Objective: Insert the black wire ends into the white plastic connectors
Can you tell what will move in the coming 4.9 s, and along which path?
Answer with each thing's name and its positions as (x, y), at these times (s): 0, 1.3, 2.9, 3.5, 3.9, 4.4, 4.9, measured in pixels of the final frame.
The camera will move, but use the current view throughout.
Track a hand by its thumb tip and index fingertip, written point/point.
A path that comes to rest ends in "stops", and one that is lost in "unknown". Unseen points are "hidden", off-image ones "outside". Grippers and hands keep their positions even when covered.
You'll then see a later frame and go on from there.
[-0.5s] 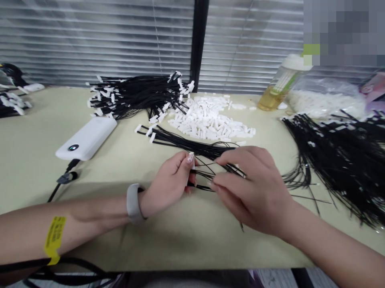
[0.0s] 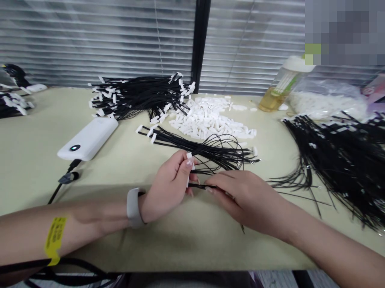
left hand: (194, 158)/(195, 168) (196, 164)/(199, 171) (197, 156)/(199, 170) (198, 159)/(200, 174) (199, 159)/(200, 175) stops

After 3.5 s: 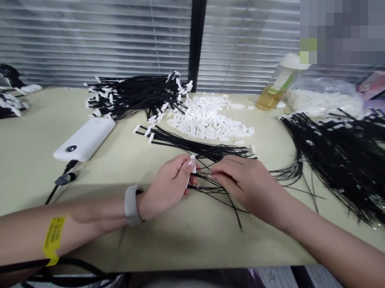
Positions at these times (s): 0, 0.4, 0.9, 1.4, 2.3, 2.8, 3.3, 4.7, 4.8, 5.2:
white connector with black wires: (193, 170) (194, 170) (195, 172) (195, 172) (193, 170) (196, 170) (183, 164) (188, 166) (189, 167) (191, 169)
left hand: (195, 158)/(198, 173) (196, 158)/(198, 173) (197, 159)/(197, 175) (198, 160)/(197, 176) (198, 157)/(197, 172) (199, 157)/(200, 174) (184, 148)/(188, 160) (190, 153)/(193, 166) (192, 154)/(194, 167) (194, 156)/(194, 172)
right hand: (215, 174)/(212, 177) (227, 170)/(225, 176) (218, 173)/(215, 178) (215, 174)/(212, 181) (222, 166)/(222, 149) (230, 141)/(228, 126) unknown

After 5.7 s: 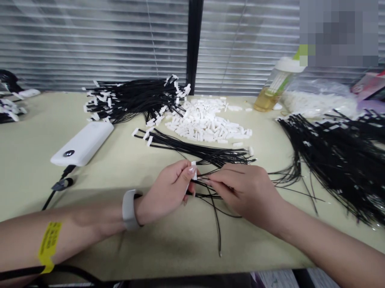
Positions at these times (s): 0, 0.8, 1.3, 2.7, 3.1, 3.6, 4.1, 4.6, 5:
white connector with black wires: (194, 174) (195, 176) (195, 176) (186, 167) (180, 165) (183, 167) (184, 167) (185, 166) (188, 170)
left hand: (197, 165)/(195, 181) (198, 168)/(192, 184) (199, 167)/(193, 185) (187, 154)/(189, 170) (181, 150)/(184, 163) (187, 154)/(189, 166) (186, 152)/(188, 165) (187, 154)/(188, 165) (192, 157)/(193, 170)
right hand: (213, 181)/(209, 185) (216, 181)/(209, 182) (211, 183)/(209, 186) (228, 147)/(239, 136) (229, 181)/(237, 186) (211, 180)/(209, 181) (211, 179)/(215, 184) (239, 162)/(238, 164) (345, 99)/(334, 86)

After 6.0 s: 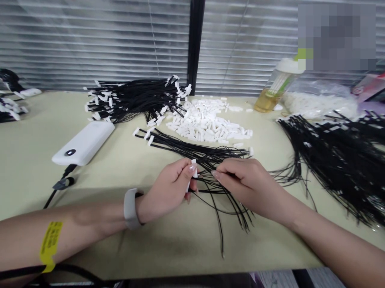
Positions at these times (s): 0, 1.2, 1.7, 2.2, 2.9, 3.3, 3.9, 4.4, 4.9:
white connector with black wires: (194, 174) (199, 176) (189, 171) (179, 162) (184, 165) (183, 164) (181, 162) (186, 167) (188, 169)
left hand: (197, 164)/(196, 178) (203, 173)/(196, 188) (194, 158)/(193, 173) (180, 148)/(183, 159) (187, 152)/(190, 164) (186, 151)/(189, 163) (183, 149)/(186, 159) (188, 154)/(191, 165) (191, 155)/(193, 169)
right hand: (217, 173)/(224, 184) (211, 180)/(218, 192) (219, 168)/(217, 163) (238, 177)/(235, 179) (213, 186)/(221, 189) (213, 182)/(209, 177) (253, 151)/(256, 154) (245, 152)/(240, 133) (222, 166)/(219, 168)

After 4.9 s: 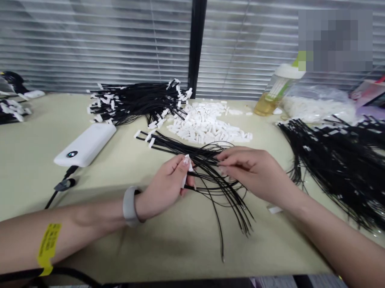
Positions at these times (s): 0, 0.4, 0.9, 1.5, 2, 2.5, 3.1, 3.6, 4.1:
white connector with black wires: (188, 171) (190, 174) (190, 174) (192, 176) (194, 176) (181, 164) (174, 159) (185, 170) (191, 175)
left hand: (191, 158)/(193, 172) (197, 161)/(194, 178) (195, 161)/(196, 176) (199, 162)/(196, 179) (201, 164)/(195, 183) (185, 150)/(187, 162) (176, 148)/(179, 155) (188, 157)/(191, 170) (194, 163)/(195, 178)
right hand: (221, 168)/(219, 171) (214, 179)/(205, 183) (218, 182)/(219, 192) (217, 182)/(215, 188) (211, 182)/(212, 188) (232, 161)/(237, 167) (271, 148)/(269, 138) (246, 162)/(243, 161) (217, 176)/(224, 188)

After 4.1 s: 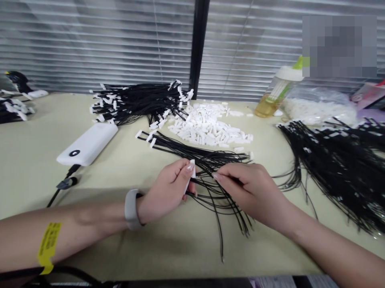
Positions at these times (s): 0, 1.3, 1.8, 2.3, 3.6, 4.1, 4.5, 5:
white connector with black wires: (192, 174) (203, 185) hidden hidden hidden (157, 83) (151, 145) (148, 194)
small white plastic connector: (275, 210) (275, 210) (275, 210) (275, 210) (275, 210) (275, 210) (275, 210) (299, 168)
left hand: (195, 163)/(195, 178) (204, 183)/(200, 193) unknown
right hand: (217, 176)/(224, 188) (230, 172)/(215, 159) unknown

